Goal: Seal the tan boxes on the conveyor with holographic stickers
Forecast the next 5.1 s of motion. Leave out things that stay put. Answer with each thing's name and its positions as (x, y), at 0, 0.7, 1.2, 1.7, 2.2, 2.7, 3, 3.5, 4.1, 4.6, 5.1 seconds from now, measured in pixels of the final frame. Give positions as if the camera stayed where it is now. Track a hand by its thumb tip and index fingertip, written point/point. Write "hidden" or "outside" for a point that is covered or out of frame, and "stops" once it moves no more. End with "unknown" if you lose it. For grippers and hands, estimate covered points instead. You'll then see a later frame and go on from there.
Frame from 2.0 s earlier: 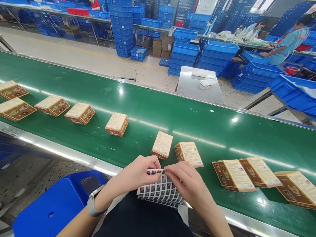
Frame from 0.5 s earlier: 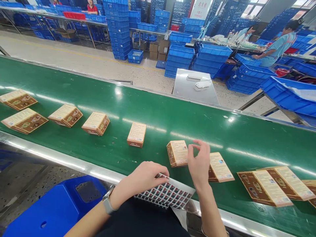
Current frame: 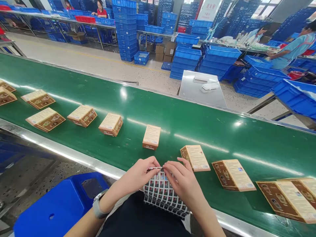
holographic sticker sheet: (164, 194) (160, 190) (165, 191) (160, 191) (151, 186) (150, 188) (152, 189) (152, 189) (146, 177) (148, 191) (154, 193)
tan and brown box: (152, 137) (160, 140) (169, 141) (180, 151) stops
tan and brown box: (111, 124) (111, 124) (111, 124) (111, 124) (111, 124) (142, 136) (147, 137) (196, 168) stops
tan and brown box: (82, 115) (82, 115) (82, 115) (82, 115) (82, 115) (82, 115) (82, 115) (82, 115) (82, 115) (137, 139) (149, 142)
left hand: (161, 169)/(158, 173) (157, 169)/(159, 171) (166, 173)/(167, 174) (157, 161)/(155, 165) (144, 157)/(145, 161) (150, 160)/(148, 165) (155, 163)/(152, 168) (150, 157)/(152, 164) (135, 148)/(138, 153) (147, 159)/(148, 167) (155, 162)/(156, 170)
right hand: (168, 170)/(162, 169) (170, 135)/(168, 136) (180, 136)/(183, 135) (163, 166)/(160, 159) (163, 148)/(163, 148) (157, 131)/(157, 133) (160, 133)/(162, 133) (154, 159)/(151, 157) (154, 139)/(153, 139) (153, 133)/(153, 136) (166, 133)/(171, 132)

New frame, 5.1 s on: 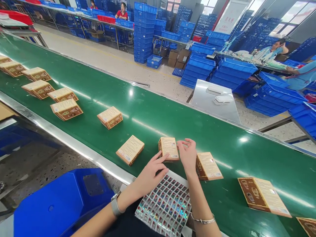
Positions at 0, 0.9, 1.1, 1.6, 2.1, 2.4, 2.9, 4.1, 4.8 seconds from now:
holographic sticker sheet: (165, 203) (152, 208) (150, 200) (154, 200) (162, 202) (162, 202) (156, 203) (163, 188) (167, 189)
tan and brown box: (168, 149) (187, 162) stops
tan and brown box: (130, 150) (130, 150) (151, 152) (159, 156) (169, 161) outside stops
tan and brown box: (110, 117) (110, 117) (110, 117) (110, 117) (110, 117) (110, 117) (110, 117) (167, 143) (180, 150)
left hand: (168, 169)/(168, 177) (149, 191)/(149, 193) (150, 186)/(150, 186) (152, 189)/(155, 191) (161, 191)/(158, 194) (159, 179)/(151, 186) (157, 178)/(158, 181) (164, 165)/(162, 167) (166, 165)/(163, 168)
right hand: (180, 140)/(184, 140) (166, 166)/(164, 161) (163, 154)/(164, 148) (167, 148)/(166, 151) (178, 150)/(185, 149) (173, 178)/(173, 168) (164, 181)/(162, 181) (174, 138)/(172, 140) (183, 145)/(183, 141)

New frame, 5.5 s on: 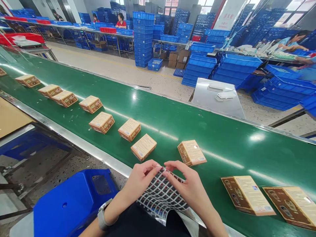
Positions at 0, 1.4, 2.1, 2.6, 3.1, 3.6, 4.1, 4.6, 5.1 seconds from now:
holographic sticker sheet: (160, 194) (164, 198) (158, 189) (158, 183) (163, 187) (172, 190) (163, 189) (159, 187) (167, 197)
tan and brown box: (144, 147) (169, 151) (288, 200) stops
tan and brown box: (129, 129) (129, 129) (129, 129) (129, 129) (173, 145) (185, 152) (238, 169) stops
tan and brown box: (102, 122) (102, 122) (102, 122) (102, 122) (102, 122) (102, 122) (102, 122) (102, 122) (174, 152)
left hand: (161, 167)/(161, 175) (170, 180)/(169, 185) (160, 168)/(159, 174) (157, 162)/(157, 167) (170, 169)/(169, 172) (175, 170)/(175, 173) (169, 168)/(168, 172) (161, 166)/(163, 169) (173, 185)/(174, 188)
right hand: (165, 171)/(164, 169) (177, 145)/(180, 145) (166, 171)/(164, 174) (176, 156)/(174, 156) (183, 142)/(180, 143) (194, 147)/(196, 144) (174, 171)/(172, 173) (177, 162)/(175, 162) (183, 152)/(181, 154)

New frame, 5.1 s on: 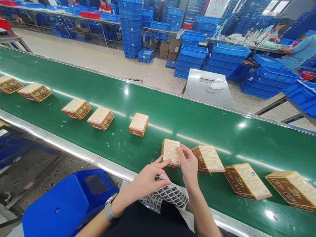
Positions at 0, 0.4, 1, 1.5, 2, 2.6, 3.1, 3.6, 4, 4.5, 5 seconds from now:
holographic sticker sheet: (165, 196) (168, 189) (156, 189) (150, 181) (157, 184) (158, 183) (150, 180) (148, 190) (153, 193) (149, 181) (152, 187)
tan and brown box: (171, 153) (179, 156) (248, 186) stops
left hand: (170, 183)/(172, 186) (167, 171)/(168, 174) (161, 166)/(160, 171) (160, 156)/(160, 158) (169, 160)/(171, 162) (165, 157)/(164, 155) (153, 153)/(152, 155) (158, 170)/(160, 170) (165, 173)/(167, 173) (149, 157)/(149, 153) (154, 163)/(155, 166)
right hand: (179, 147)/(177, 150) (184, 153)/(187, 147) (169, 169)/(167, 170) (174, 128)/(172, 129) (177, 131)/(177, 133) (176, 161)/(173, 158) (172, 153)/(171, 155) (163, 131)/(161, 131) (167, 134)/(170, 135) (166, 163)/(165, 162) (167, 165)/(163, 161)

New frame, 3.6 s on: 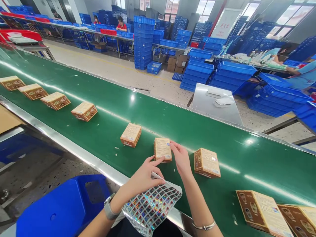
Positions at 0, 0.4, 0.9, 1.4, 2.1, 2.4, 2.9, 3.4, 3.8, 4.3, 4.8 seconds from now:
holographic sticker sheet: (152, 205) (158, 210) (154, 195) (159, 202) (151, 202) (154, 206) (159, 206) (162, 206) (166, 209) (163, 205) (139, 192)
left hand: (164, 184)/(165, 184) (171, 188)/(173, 188) (156, 169)/(155, 164) (162, 176)/(162, 179) (157, 175)/(157, 179) (162, 178)/(162, 182) (164, 179)/(163, 182) (165, 180)/(164, 183) (172, 183)/(171, 188) (170, 180)/(166, 185) (145, 165)/(144, 171)
right hand: (170, 142)/(168, 142) (174, 146)/(177, 147) (173, 177)/(172, 176) (174, 179)/(171, 175) (171, 143)/(170, 144) (174, 146)/(174, 148) (179, 174)/(177, 170) (177, 187)/(175, 191) (180, 189)/(178, 190) (177, 186)/(173, 181) (171, 169)/(168, 169)

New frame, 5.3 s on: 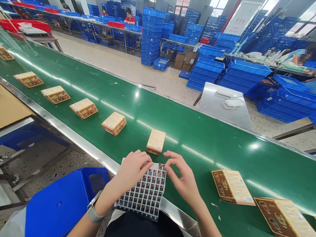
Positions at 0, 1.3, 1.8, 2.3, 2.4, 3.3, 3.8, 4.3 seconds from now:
holographic sticker sheet: (143, 190) (157, 194) (149, 195) (132, 191) (135, 194) (146, 193) (143, 191) (128, 190)
left hand: (152, 162)/(151, 167) (166, 170)/(165, 173) (160, 169)/(159, 174) (144, 160)/(143, 165) (147, 164)/(146, 168) (155, 167)/(155, 172) (154, 167)/(154, 171) (138, 160)/(138, 165)
right hand: (168, 163)/(166, 164) (175, 168)/(173, 163) (169, 174)/(164, 173) (158, 140)/(157, 136) (155, 137)/(154, 136) (166, 157)/(164, 154) (164, 173)/(158, 173) (153, 143)/(153, 140)

